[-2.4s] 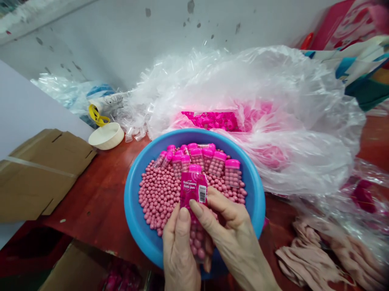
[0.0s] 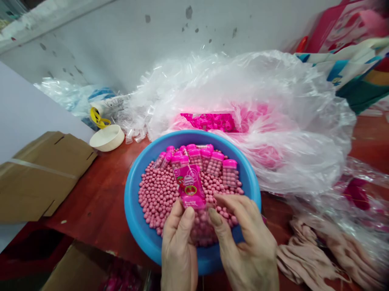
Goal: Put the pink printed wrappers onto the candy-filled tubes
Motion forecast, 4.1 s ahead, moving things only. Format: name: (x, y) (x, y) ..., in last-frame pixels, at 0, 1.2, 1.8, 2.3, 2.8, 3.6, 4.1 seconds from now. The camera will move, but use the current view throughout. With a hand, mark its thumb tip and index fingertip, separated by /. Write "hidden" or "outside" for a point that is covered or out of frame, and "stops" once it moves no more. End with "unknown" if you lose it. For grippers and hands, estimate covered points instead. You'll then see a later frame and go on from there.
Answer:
candy-filled tube with pink cap: (194, 206) (208, 210) (218, 202) (207, 199) (201, 199) (208, 201) (206, 209)
pink printed wrapper: (190, 188) (211, 193) (228, 183) (210, 180) (205, 181) (214, 185) (208, 189)
left hand: (191, 205)/(188, 195) (205, 211)/(216, 219) (211, 218)/(214, 208) (202, 212)/(213, 212) (201, 211)/(207, 213) (204, 216)/(205, 207) (205, 218)/(209, 206)
right hand: (211, 211)/(210, 199) (198, 208)/(198, 210) (209, 189)/(204, 196) (195, 200)/(193, 208) (204, 202)/(206, 226) (196, 203)/(199, 213) (190, 204)/(187, 214)

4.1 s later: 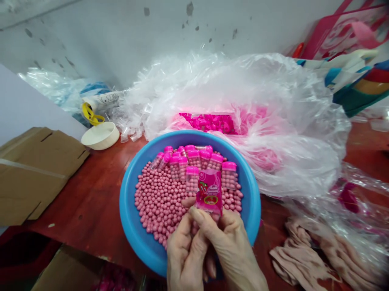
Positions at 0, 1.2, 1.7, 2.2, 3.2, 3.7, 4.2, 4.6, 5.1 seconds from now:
candy-filled tube with pink cap: (207, 213) (206, 209) (199, 234) (189, 230) (189, 216) (189, 226) (189, 234) (191, 225) (190, 224)
pink printed wrapper: (209, 192) (199, 187) (183, 209) (178, 207) (183, 195) (177, 202) (178, 211) (181, 203) (181, 203)
left hand: (207, 224)/(209, 210) (185, 226)/(190, 222) (192, 216)/(205, 209) (180, 216)/(200, 217) (185, 206)/(186, 210) (198, 207)/(203, 204) (204, 225)/(208, 219) (189, 211)/(194, 209) (188, 220)/(199, 216)
right hand: (192, 209)/(186, 219) (216, 240)/(208, 213) unknown

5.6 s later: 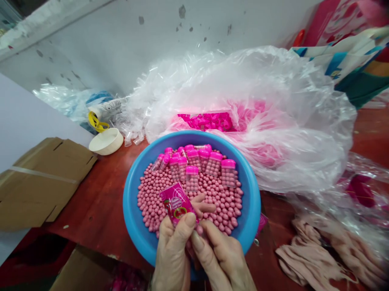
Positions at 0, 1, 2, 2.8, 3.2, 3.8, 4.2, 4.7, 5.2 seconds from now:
candy-filled tube with pink cap: (187, 226) (189, 220) (188, 217) (190, 213) (192, 208) (192, 205) (194, 204) (196, 206) (192, 205)
pink printed wrapper: (178, 206) (182, 203) (181, 202) (184, 198) (187, 188) (189, 186) (193, 185) (191, 187) (189, 188)
left hand: (192, 210)/(204, 209) (181, 209)/(186, 199) (180, 206)/(193, 203) (188, 213)/(197, 202) (183, 215)/(176, 206) (178, 211)/(189, 203) (177, 208)/(186, 208) (178, 214)/(189, 217) (191, 216)/(195, 208)
right hand: (196, 237)/(186, 235) (196, 225)/(193, 242) (196, 232)/(198, 213) (199, 229)/(193, 218) (199, 217)/(195, 228) (198, 219)/(193, 230) (196, 219)/(193, 233) (200, 219)/(195, 229) (200, 221)/(193, 219)

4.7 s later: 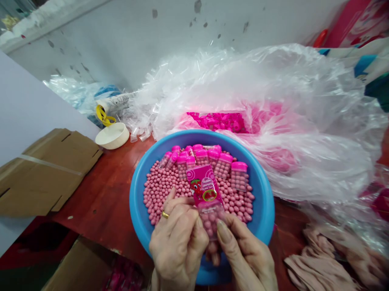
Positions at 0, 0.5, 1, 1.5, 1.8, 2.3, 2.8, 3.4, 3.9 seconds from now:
candy-filled tube with pink cap: (209, 209) (204, 207) (198, 208) (194, 201) (205, 207) (210, 209) (210, 206) (205, 206) (199, 201)
pink printed wrapper: (204, 188) (200, 188) (199, 189) (194, 190) (208, 195) (216, 198) (218, 195) (210, 197) (202, 193)
left hand: (190, 215)/(202, 219) (203, 218)/(206, 210) (197, 216)/(202, 210) (195, 209)/(202, 212) (210, 218)/(208, 217) (222, 226)/(212, 220) (207, 221)/(210, 213) (204, 219)/(211, 232) (208, 218)/(210, 211)
right hand: (215, 223)/(207, 232) (212, 224)/(203, 221) (201, 203)/(202, 211) (206, 206)/(199, 206) (192, 203)/(193, 206) (197, 211)/(199, 202) (200, 196)/(204, 201) (192, 208)/(192, 206) (199, 198)/(198, 203)

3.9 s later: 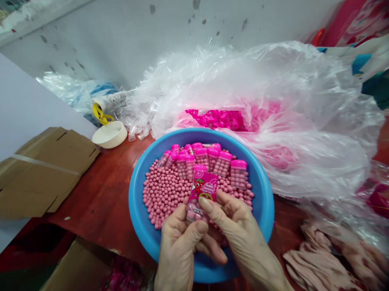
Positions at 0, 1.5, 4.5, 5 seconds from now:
candy-filled tube with pink cap: (200, 200) (190, 210) hidden hidden
pink printed wrapper: (202, 192) (188, 205) hidden hidden
pink printed wrapper: hidden (280, 236) (260, 218) (263, 221)
beige-pink cloth: (315, 259) (315, 259) (350, 277) (355, 272)
left hand: (209, 216)/(211, 209) (190, 199)/(195, 201) (281, 243)/(282, 243) (257, 244)/(266, 221)
right hand: (200, 197)/(199, 201) (195, 229)/(191, 224) (350, 281)/(332, 290) (265, 227)/(267, 217)

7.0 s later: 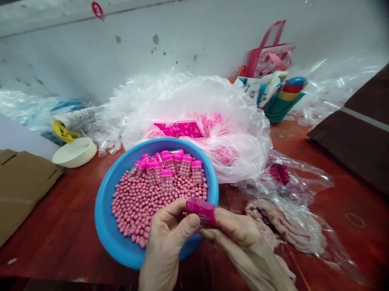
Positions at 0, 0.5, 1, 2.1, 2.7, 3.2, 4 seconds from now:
pink printed wrapper: (201, 212) (167, 202) (148, 200) (149, 197) (154, 192) (152, 191) (152, 190)
candy-filled tube with pink cap: (197, 171) (197, 171) (197, 171) (168, 215) (173, 215) stops
left hand: (203, 213)/(202, 206) (168, 197)/(165, 195) (148, 192)/(143, 188) (145, 192)/(149, 191) (158, 196)/(152, 185) (166, 198)/(161, 181) (160, 196)/(171, 192)
right hand: (202, 227)/(192, 235) (174, 214)/(174, 219) (197, 175)/(198, 175) (165, 217)/(163, 217) (176, 228)/(175, 200) (180, 226)/(178, 197) (178, 223)/(172, 203)

